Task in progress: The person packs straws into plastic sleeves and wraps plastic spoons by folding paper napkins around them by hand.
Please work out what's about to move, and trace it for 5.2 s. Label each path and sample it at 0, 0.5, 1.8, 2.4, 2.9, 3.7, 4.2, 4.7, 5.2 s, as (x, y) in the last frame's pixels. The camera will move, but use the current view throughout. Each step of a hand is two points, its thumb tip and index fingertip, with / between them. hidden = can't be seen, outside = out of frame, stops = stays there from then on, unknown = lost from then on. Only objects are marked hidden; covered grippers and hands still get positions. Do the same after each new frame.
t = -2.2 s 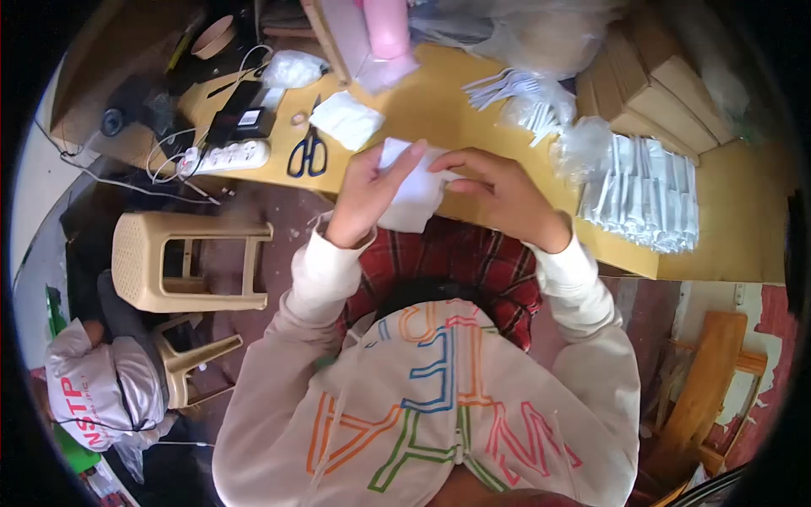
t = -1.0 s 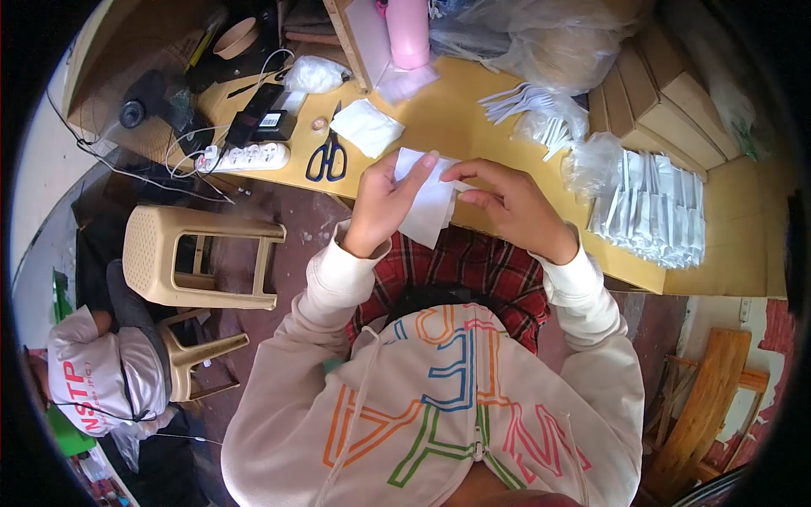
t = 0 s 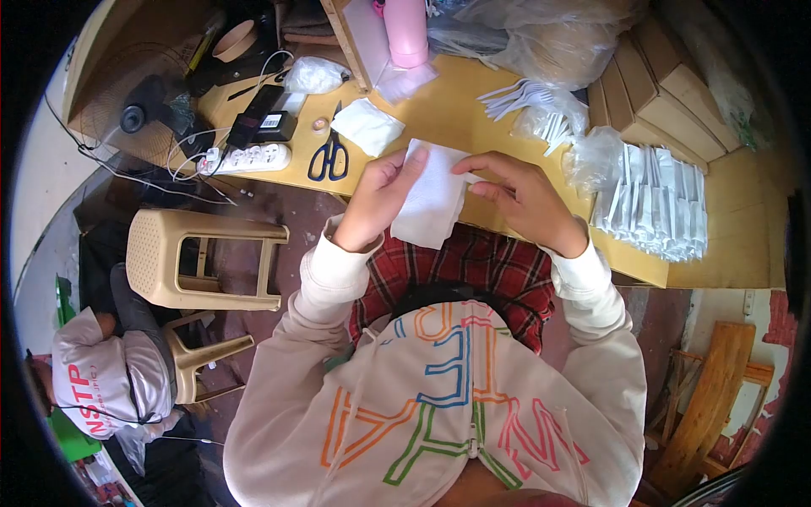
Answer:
white paper napkin: (430, 194) (422, 198) (427, 203) (432, 209) (444, 223) (459, 173) stops
white plastic spoon: (471, 177) (465, 179) (465, 217) (475, 227) (484, 228) (493, 193) (492, 189) (490, 197) (495, 196)
left hand: (423, 157)/(436, 160) (398, 186)/(420, 176) (415, 185)/(418, 175) (412, 185)/(423, 189) (427, 201)/(440, 205) (439, 191)/(453, 182) (442, 186)/(454, 186) (427, 165)/(446, 157) (447, 173)/(458, 163)
right hand: (480, 187)/(464, 169) (477, 189)/(455, 171) (465, 225)/(460, 199) (477, 232)/(489, 208) (490, 232)/(508, 210) (489, 199)/(509, 183) (492, 194)/(505, 175) (497, 197)/(504, 186) (501, 195)/(511, 187)

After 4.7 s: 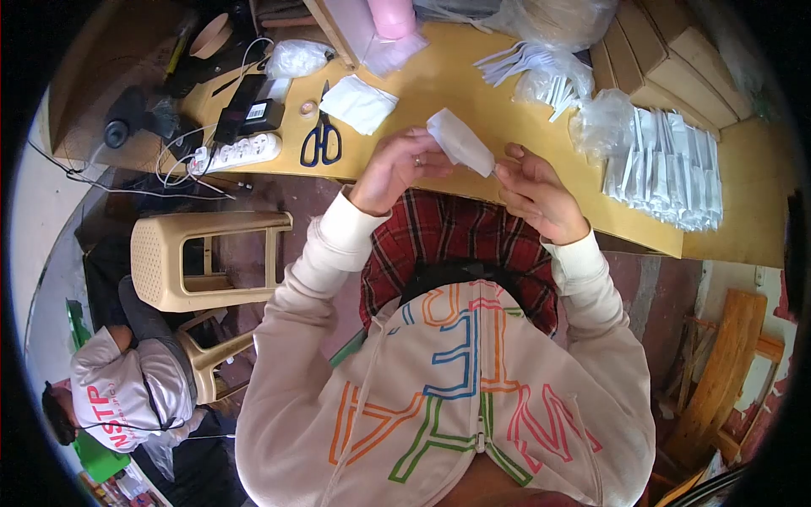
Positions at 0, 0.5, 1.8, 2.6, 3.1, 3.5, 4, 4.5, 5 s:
white paper napkin: (460, 142) (464, 142) (464, 142) (455, 147) (455, 151) (455, 152) (459, 153) (451, 164) (470, 136)
white plastic spoon: (495, 171) (502, 170) (506, 166) (498, 177) (496, 184) (496, 185) (502, 187) (493, 191) (504, 165)
left hand: (423, 140)/(443, 130) (446, 147)/(457, 136) (445, 165)/(459, 157) (455, 170)/(457, 148) (456, 175)/(457, 148) (456, 177)/(456, 150) (423, 162)/(409, 142) (412, 158)/(403, 149) (286, 95)/(261, 86)
right hand: (503, 171)/(510, 158) (508, 169)/(518, 159) (497, 175)/(522, 156) (493, 182)/(508, 116) (494, 192)/(492, 126) (492, 195)/(487, 131) (493, 194)/(496, 127) (489, 202)/(486, 136) (497, 173)/(506, 120)

